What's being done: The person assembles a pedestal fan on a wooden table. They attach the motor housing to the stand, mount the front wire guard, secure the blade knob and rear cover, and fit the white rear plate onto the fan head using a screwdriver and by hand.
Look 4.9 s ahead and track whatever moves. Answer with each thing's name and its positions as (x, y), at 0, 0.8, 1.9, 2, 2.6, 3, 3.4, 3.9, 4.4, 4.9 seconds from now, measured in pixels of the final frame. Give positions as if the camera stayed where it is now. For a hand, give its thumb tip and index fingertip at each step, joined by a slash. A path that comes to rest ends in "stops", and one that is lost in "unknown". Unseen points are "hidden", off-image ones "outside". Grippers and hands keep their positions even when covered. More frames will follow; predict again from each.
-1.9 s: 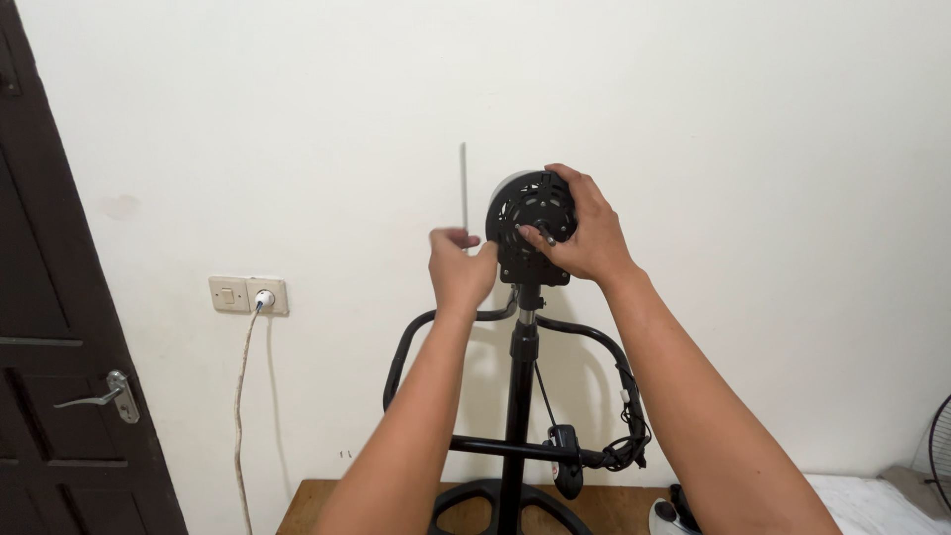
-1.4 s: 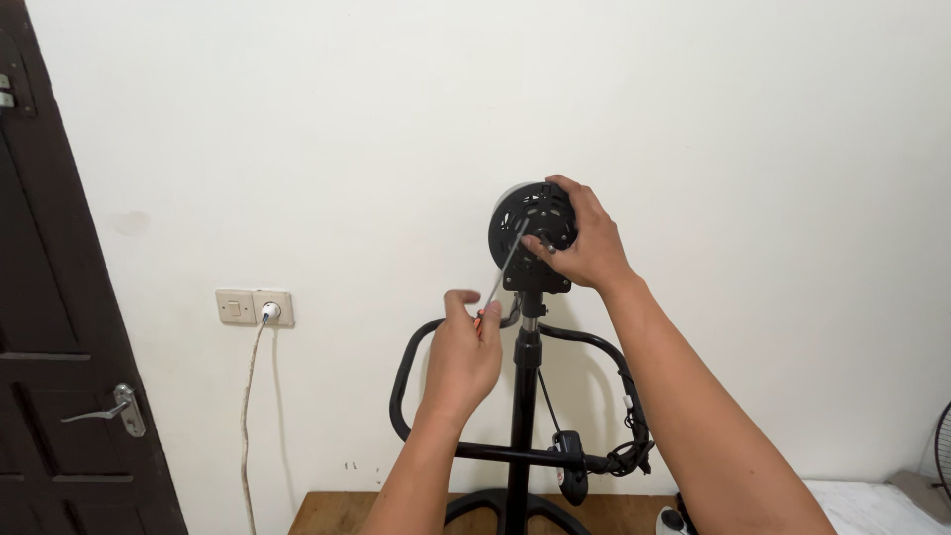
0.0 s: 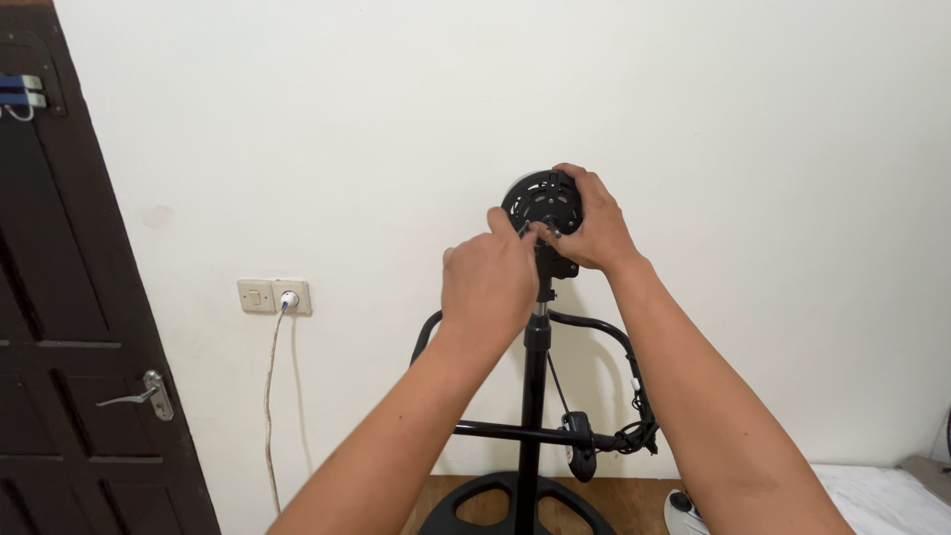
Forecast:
red-handled screwdriver: (523, 232) (523, 231) hidden hidden (538, 228) (514, 227) (510, 319) outside outside hidden
left hand: (527, 241)/(502, 244) (505, 271)/(496, 262) (504, 239)/(511, 238) (511, 232)/(513, 224) (510, 255)/(514, 258) (508, 238)/(489, 246) (507, 318)/(493, 326) outside outside outside
right hand: (535, 231)/(558, 169) (540, 234)/(566, 170) (538, 232)/(560, 169) (537, 234)/(559, 169) (544, 233)/(564, 169) (537, 234)/(563, 165) (559, 293)/(591, 229) outside outside outside

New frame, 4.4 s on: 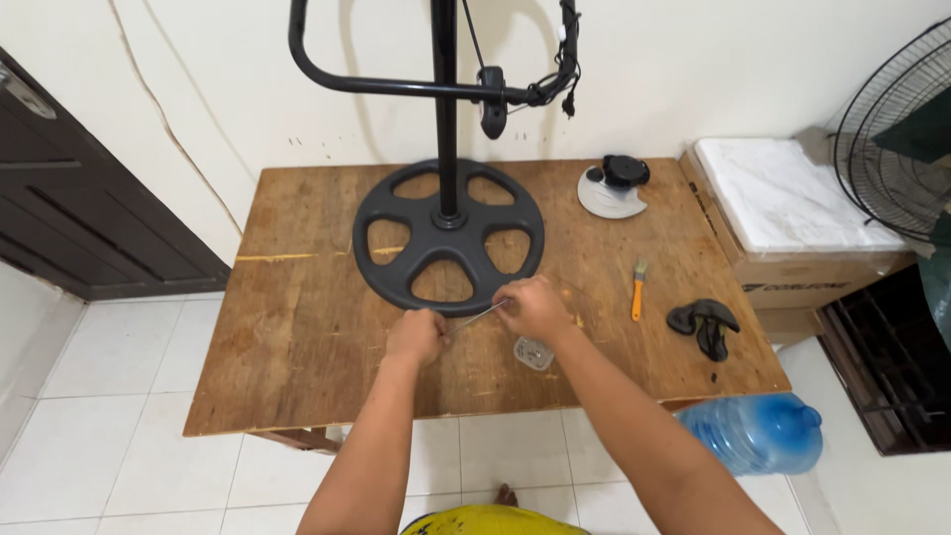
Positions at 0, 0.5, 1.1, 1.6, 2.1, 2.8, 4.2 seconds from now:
black pedestal fan stand with motor: (444, 67) (444, 67) (444, 67) (444, 67) (444, 67) (444, 67) (442, 37)
left hand: (445, 339)/(446, 331) (450, 383)/(445, 379) (452, 379)/(447, 375) (447, 357)/(443, 350) (473, 340)/(472, 330) (503, 47)/(500, 31) outside
right hand: (497, 310)/(497, 303) (475, 380)/(460, 350) (469, 391)/(463, 362) (475, 367)/(466, 340) (490, 346)/(484, 323) outside outside

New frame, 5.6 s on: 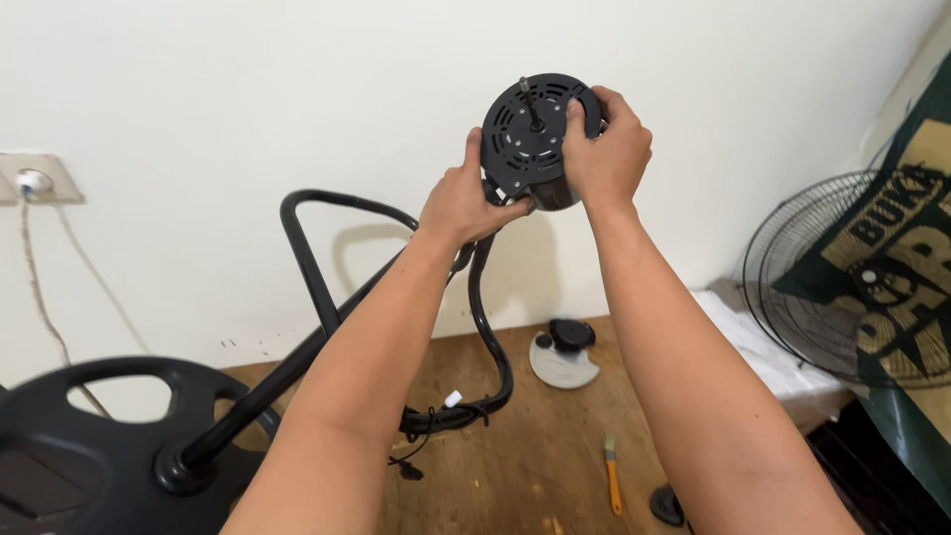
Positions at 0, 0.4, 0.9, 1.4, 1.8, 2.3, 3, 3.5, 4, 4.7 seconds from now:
black pedestal fan stand with motor: (339, 324) (399, 330) (455, 363) (473, 386) (474, 392) (484, 400) (491, 401) (500, 405) stops
left hand: (528, 209)/(470, 126) (589, 269)/(551, 187) (648, 335)/(625, 261) (652, 379)/(634, 315) (642, 394)/(628, 340) (646, 395)/(626, 344) (647, 398)/(616, 344) (583, 329)/(559, 326) (555, 338)/(526, 336) (550, 338)/(534, 344)
right hand: (576, 104)/(593, 91) (645, 191)/(661, 175) (697, 282)/(703, 266) (681, 344)/(695, 324) (674, 369)/(685, 350) (673, 372)/(675, 355) (666, 357)/(660, 355) (605, 340)/(594, 314) (584, 353)/(567, 312) (590, 353)/(567, 315)

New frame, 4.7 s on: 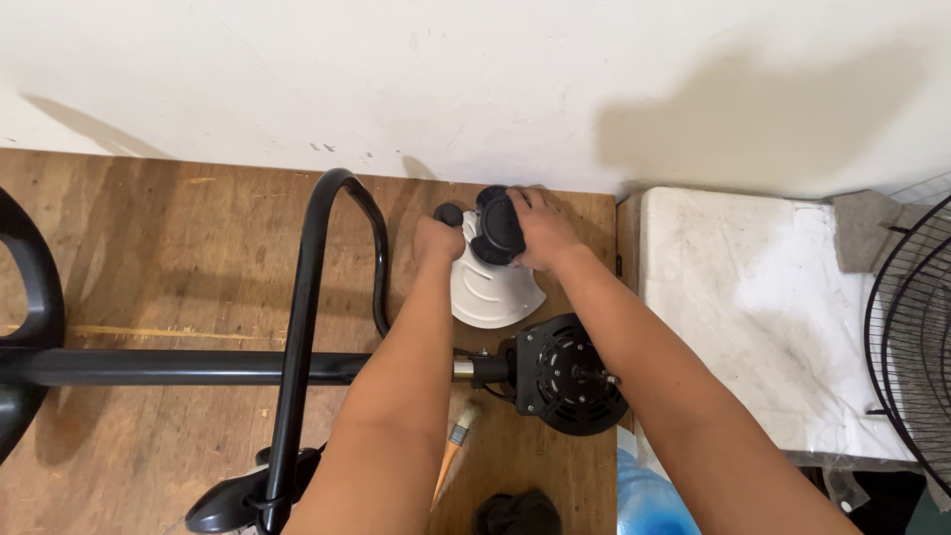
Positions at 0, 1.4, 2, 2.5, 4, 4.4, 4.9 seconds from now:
white plate with black cover and knob: (490, 259) (767, 366) (762, 388) (788, 416) (793, 432) stops
wire fan guard with open center ring: (918, 349) (918, 349) (918, 349) (918, 349) outside outside outside
left hand: (464, 223)/(440, 223) (766, 309)/(767, 299) (782, 350)/(759, 328) (796, 401)/(750, 380) outside outside outside
right hand: (517, 270)/(510, 189) (773, 417)/(850, 341) (763, 440)/(843, 376) (884, 474)/outside outside outside unknown

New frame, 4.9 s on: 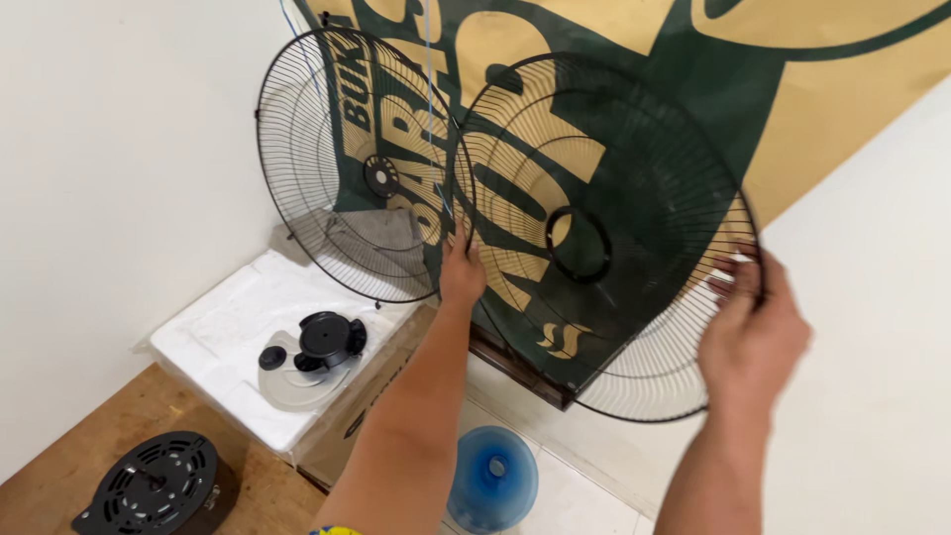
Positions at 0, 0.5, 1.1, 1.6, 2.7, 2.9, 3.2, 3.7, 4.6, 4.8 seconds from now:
wire fan guard with open center ring: (578, 244) (649, 276) (477, 295) (297, 352) (179, 475) (160, 486) (172, 479) (170, 480) (164, 480) (154, 489)
left hand: (476, 233)/(459, 206) (465, 219)/(442, 214) (311, 314)/(316, 327) (117, 477)/(103, 489) outside outside outside/(76, 533) (199, 531)/outside (198, 522)/outside outside
right hand: (754, 266)/(746, 248) outside (706, 264)/(670, 266) (426, 250)/(424, 251) (261, 385)/(278, 353) (232, 395)/(238, 351) (186, 512)/(179, 444) (206, 506)/(179, 445) (195, 497)/(170, 444) (177, 488)/(156, 449)

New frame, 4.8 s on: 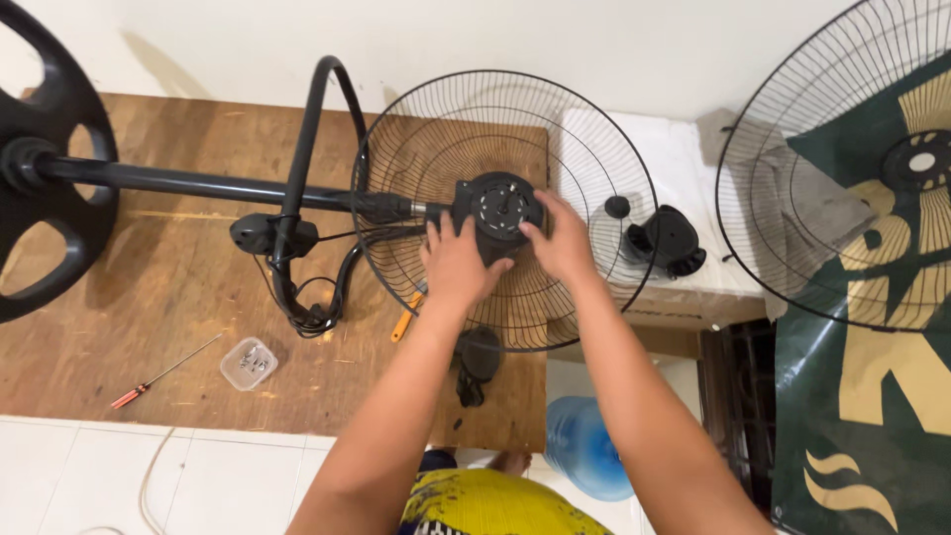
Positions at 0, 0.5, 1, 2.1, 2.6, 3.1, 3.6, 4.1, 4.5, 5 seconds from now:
red-handled screwdriver: (163, 374) (163, 374) (163, 374) (206, 365) (227, 364) (374, 295) (461, 199) (469, 186) stops
left hand: (508, 268)/(465, 218) (421, 304)/(410, 311) (285, 376)/(276, 380) (170, 400)/(171, 383) (207, 395)/(203, 387) (359, 334)/(352, 325) (471, 232)/(455, 212) (498, 247)/(457, 184) (494, 252)/(457, 186) (492, 253)/(458, 187)
right hand: (522, 227)/(537, 191) (424, 285)/(422, 285) (274, 382)/(276, 375) (255, 371)/(253, 369) (239, 373)/(241, 368) (378, 326)/(377, 319) (528, 256)/(524, 251) (512, 232)/(515, 227) (509, 239)/(512, 232) (504, 239)/(508, 234)

